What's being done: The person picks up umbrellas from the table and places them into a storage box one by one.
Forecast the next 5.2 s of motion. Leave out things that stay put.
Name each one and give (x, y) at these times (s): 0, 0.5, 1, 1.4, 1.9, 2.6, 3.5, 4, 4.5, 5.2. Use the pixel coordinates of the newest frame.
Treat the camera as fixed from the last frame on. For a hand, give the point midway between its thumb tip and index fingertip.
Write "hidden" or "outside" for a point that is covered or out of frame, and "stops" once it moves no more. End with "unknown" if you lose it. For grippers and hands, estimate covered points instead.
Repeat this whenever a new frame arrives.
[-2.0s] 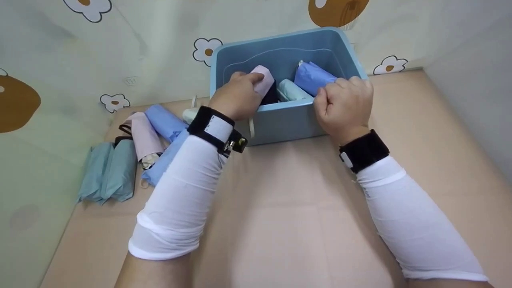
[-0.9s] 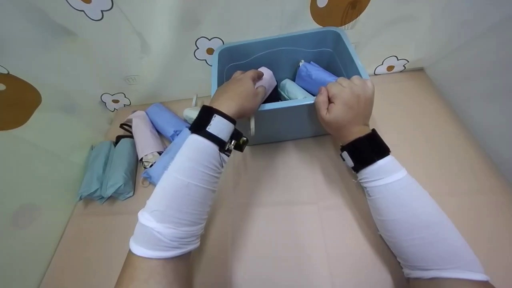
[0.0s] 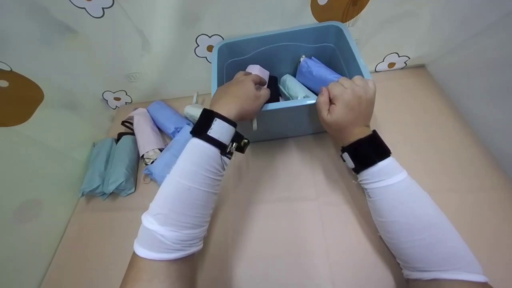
pale pink folded umbrella: (257, 75) (256, 77) (250, 82) (244, 86) stops
light blue umbrella with aqua handle: (167, 157) (167, 157) (167, 157) (167, 157) (167, 157) (167, 157) (167, 157) (167, 157) (153, 162) (183, 141)
left hand: (263, 89) (266, 81) (264, 82) (248, 93) (229, 95) (219, 133) (206, 133) (206, 131) (206, 133) (189, 139)

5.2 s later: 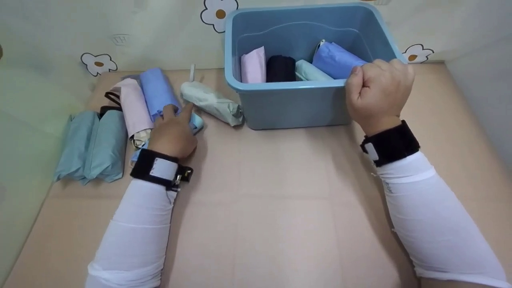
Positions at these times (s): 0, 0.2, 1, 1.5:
light blue umbrella with aqua handle: (190, 126) (189, 126) (185, 126) (178, 104)
left hand: (188, 120) (186, 122) (181, 118) (172, 68)

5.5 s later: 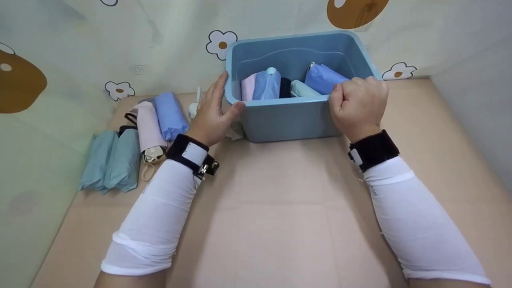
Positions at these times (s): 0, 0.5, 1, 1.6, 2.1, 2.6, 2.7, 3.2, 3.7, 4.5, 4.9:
left hand: (233, 87) (231, 112) (232, 120) (228, 129) (223, 132) (216, 133) (215, 132) (213, 131) (212, 134) (210, 131) (211, 129)

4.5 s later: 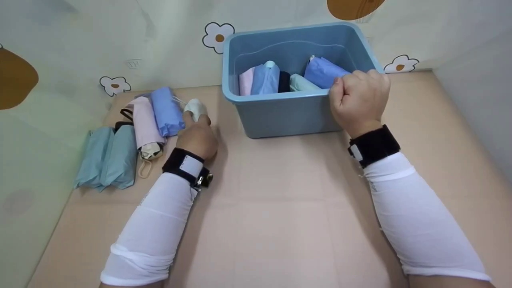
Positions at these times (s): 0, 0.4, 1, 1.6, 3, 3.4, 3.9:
whitish-green umbrella with round handle: (195, 111) (196, 110) (200, 104) (199, 79) (245, 56) (248, 56) (254, 58)
left hand: (207, 127) (208, 125) (211, 120) (208, 104) (248, 88) (250, 90) (253, 89)

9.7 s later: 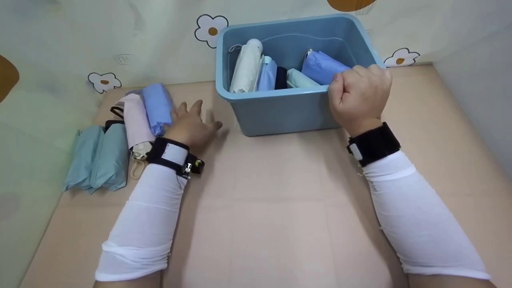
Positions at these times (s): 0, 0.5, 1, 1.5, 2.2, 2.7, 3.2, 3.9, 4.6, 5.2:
periwinkle blue folded umbrella: (158, 108) (158, 108) (157, 98) (157, 98) (157, 97) (157, 97) (157, 98) (158, 103) (162, 105) (163, 105)
left hand: (207, 112) (191, 115) (180, 114) (179, 115) (174, 115) (173, 116) (174, 120) (177, 122) (187, 131) (182, 128)

